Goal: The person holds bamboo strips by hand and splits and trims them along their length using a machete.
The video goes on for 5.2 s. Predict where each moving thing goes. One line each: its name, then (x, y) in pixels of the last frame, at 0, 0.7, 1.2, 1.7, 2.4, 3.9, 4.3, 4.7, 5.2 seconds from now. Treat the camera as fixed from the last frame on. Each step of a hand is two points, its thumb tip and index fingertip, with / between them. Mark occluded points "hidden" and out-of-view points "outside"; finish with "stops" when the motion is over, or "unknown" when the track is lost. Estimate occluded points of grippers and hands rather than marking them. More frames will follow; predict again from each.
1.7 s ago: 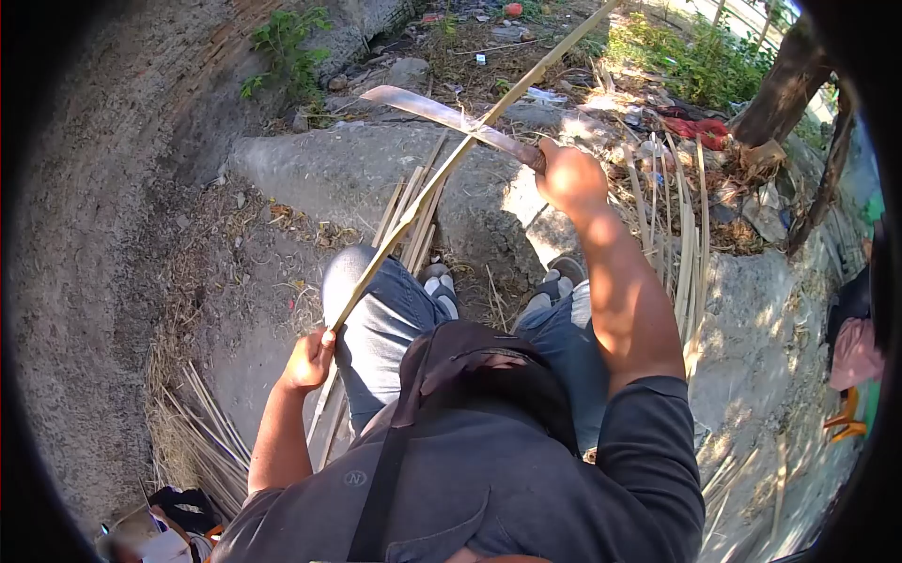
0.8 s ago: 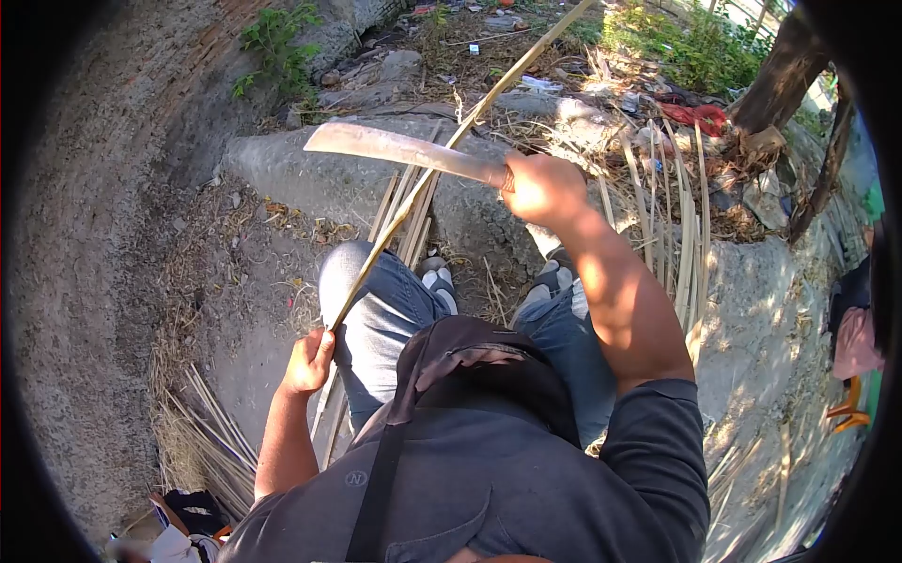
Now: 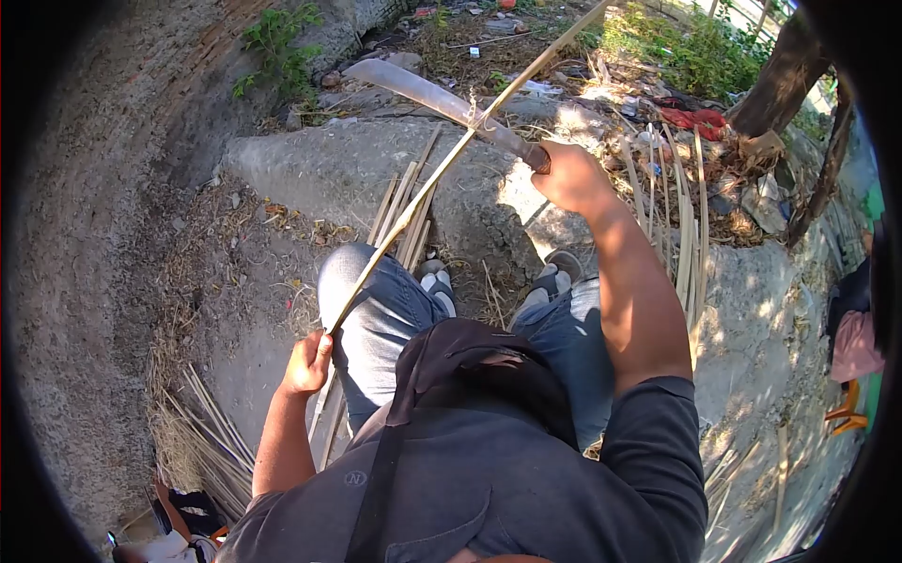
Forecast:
machete with wooden handle: (462, 111) (474, 106) (445, 209) (460, 129) (474, 114) hidden hidden (462, 133) (463, 134)
left hand: (329, 335)/(328, 350) (328, 335)/(328, 352) (324, 364)/(321, 381) (328, 360)/(328, 377) (329, 355)/(328, 371) unknown
right hand: (540, 175)/(543, 165) (534, 177)/(537, 172) (516, 197)/(516, 190) (544, 179)/(547, 168) (547, 180)/(548, 172) unknown

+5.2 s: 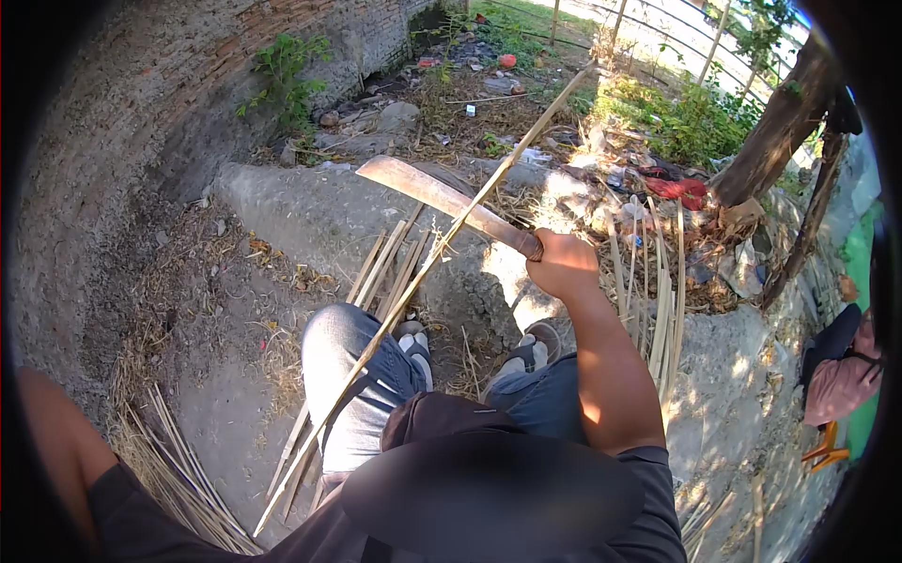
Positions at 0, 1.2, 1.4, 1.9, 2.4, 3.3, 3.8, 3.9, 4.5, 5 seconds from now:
machete with wooden handle: (462, 208) (448, 204) (447, 205) (440, 226) (431, 257) (465, 230) (464, 207) (464, 214) (447, 222) (409, 273)
long bamboo strip: (434, 256) (434, 245) (433, 240) (433, 247) (434, 256) (446, 261) (451, 250) (452, 252) (434, 248) (425, 238)
right hand: (537, 254)/(541, 250) (519, 245)/(533, 251) (522, 250)/(532, 253) (514, 269)/(522, 266) (515, 288)/(514, 272) (530, 273)/(532, 258) (541, 263)/(545, 250) (543, 268)/(545, 255) (522, 258)/(525, 251) (493, 284)/(499, 273)

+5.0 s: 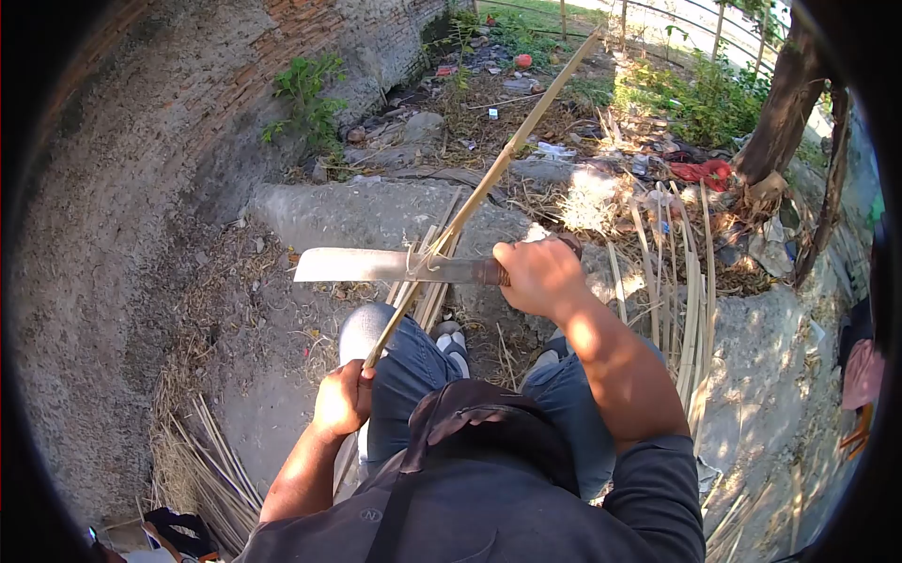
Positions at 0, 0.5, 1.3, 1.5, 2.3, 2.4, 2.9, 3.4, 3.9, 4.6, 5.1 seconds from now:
machete with wooden handle: (431, 267) (465, 193) (475, 192) (478, 202) (461, 188) (461, 186) (461, 186) (463, 187) (422, 274) (430, 224) (485, 189)
left hand: (368, 371)/(364, 374) (359, 371)/(353, 368) (348, 373)/(342, 373) (353, 378)/(348, 380) (352, 382)/(347, 383) (352, 382)/(347, 383) (354, 377)/(350, 382) (357, 377)/(354, 381) (363, 371)/(361, 377) (356, 370)/(356, 375) (348, 382)/(343, 381)
right hand: (510, 273)/(514, 262) (539, 254)/(544, 244) (550, 246)/(553, 236) (552, 250)/(553, 239) (527, 260)/(532, 249) (525, 260)/(531, 249) (527, 255)/(537, 244) (519, 262)/(529, 250) (497, 287)/(501, 276) (508, 268)/(514, 261) (549, 249)/(549, 239)

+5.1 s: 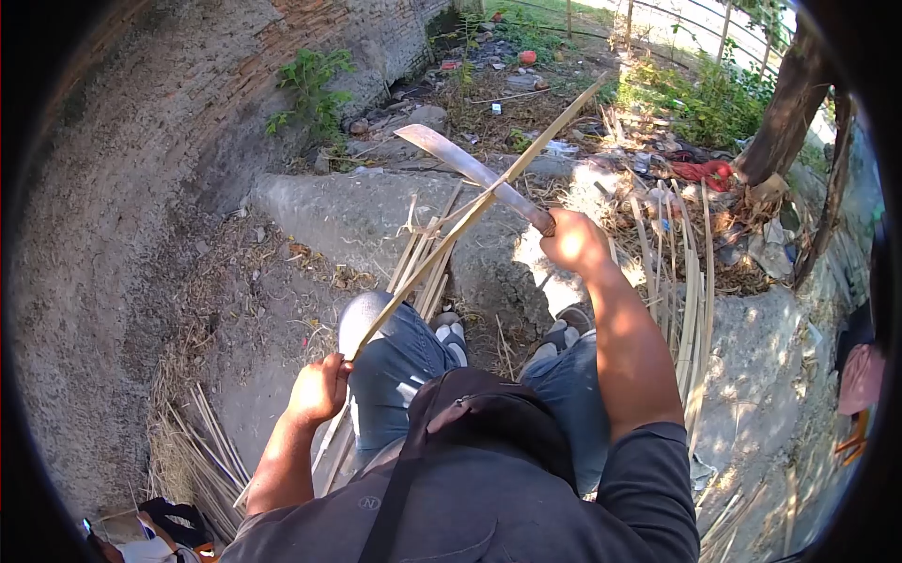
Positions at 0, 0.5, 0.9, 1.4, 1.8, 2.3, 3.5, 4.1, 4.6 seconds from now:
machete with wooden handle: (488, 179) (428, 282) (480, 191) (430, 281) (604, 157) (485, 164) (540, 124) (554, 127) (558, 133)
long bamboo strip: (459, 228) (466, 232) (455, 225) (449, 222) (474, 263) (468, 217) (473, 233) (462, 242) (479, 240)
left hand: (348, 367)/(342, 367) (358, 367)/(353, 366) (335, 376)/(332, 374) (348, 370)/(348, 372) (338, 402)/(334, 396) (343, 383)/(343, 384) (332, 402)/(328, 393) unknown
right hand: (549, 239)/(549, 229) (503, 271)/(500, 263) (545, 249)/(546, 242) (502, 266)/(500, 256) (595, 214)/(598, 225) (546, 225)/(550, 222) (505, 206)/(509, 200) (514, 208)/(509, 194) (523, 221)/(517, 205)

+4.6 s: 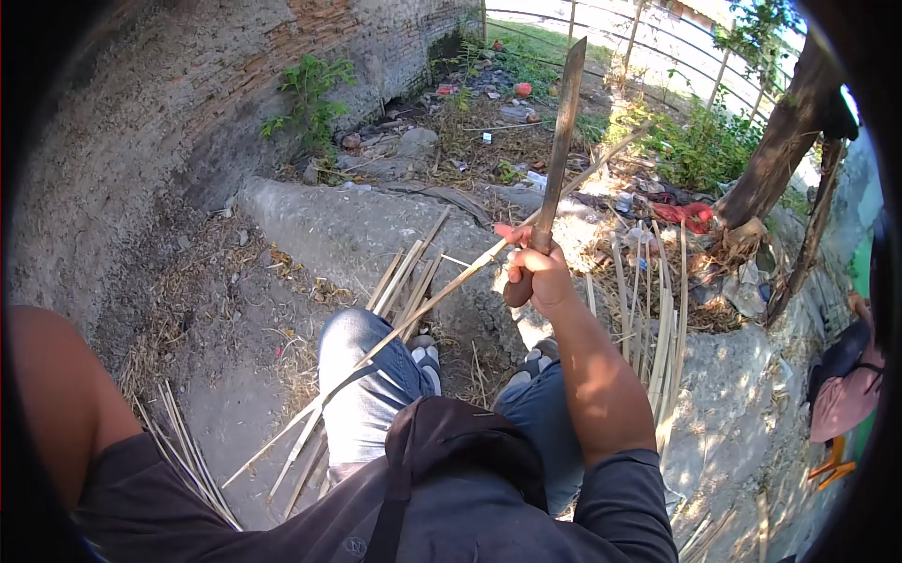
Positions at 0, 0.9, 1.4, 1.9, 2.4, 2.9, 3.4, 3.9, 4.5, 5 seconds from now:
machete with wooden handle: (555, 175) (542, 172) (543, 174) (539, 174) (527, 177) (542, 182) (524, 175) (534, 164) (404, 298) (422, 278)
long bamboo strip: (471, 269) (467, 269) (471, 268) (468, 270) (470, 269) (466, 272) (460, 271) (459, 263) (436, 268) (437, 267)
right hand: (514, 255)/(509, 239) (506, 259)/(498, 239) (506, 260)/(502, 242) (506, 261)/(501, 242) (504, 270)/(494, 250) (503, 261)/(495, 242) (495, 266)/(485, 246) (524, 252)/(523, 237) (483, 305)/(484, 295) (491, 283)/(498, 280)

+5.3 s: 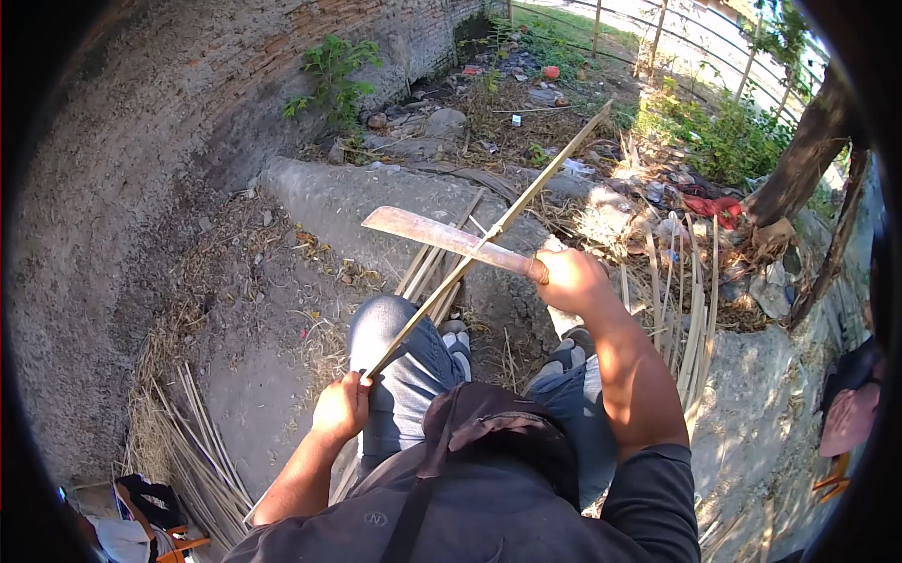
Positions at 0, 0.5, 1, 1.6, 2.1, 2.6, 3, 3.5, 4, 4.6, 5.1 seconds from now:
machete with wooden handle: (468, 246) (479, 228) (491, 234) (483, 234) (470, 278) (485, 227) (477, 222) (487, 222) (494, 226) (493, 227) (504, 234)
left hand: (365, 382)/(359, 387) (364, 381)/(358, 386) (367, 380)/(359, 384) (367, 378)/(361, 384) (367, 380)/(362, 384) (354, 366)/(344, 373) (361, 362)/(353, 371) stops
right hand: (537, 274)/(543, 273) (553, 269)/(553, 262) (556, 288)/(556, 281) (561, 273)/(561, 266) (543, 278)/(545, 274) (553, 266)/(557, 260) (547, 274)/(546, 265) (555, 267)/(556, 262) (566, 275)/(563, 265) (558, 269)/(559, 263) (575, 265)/(574, 256)

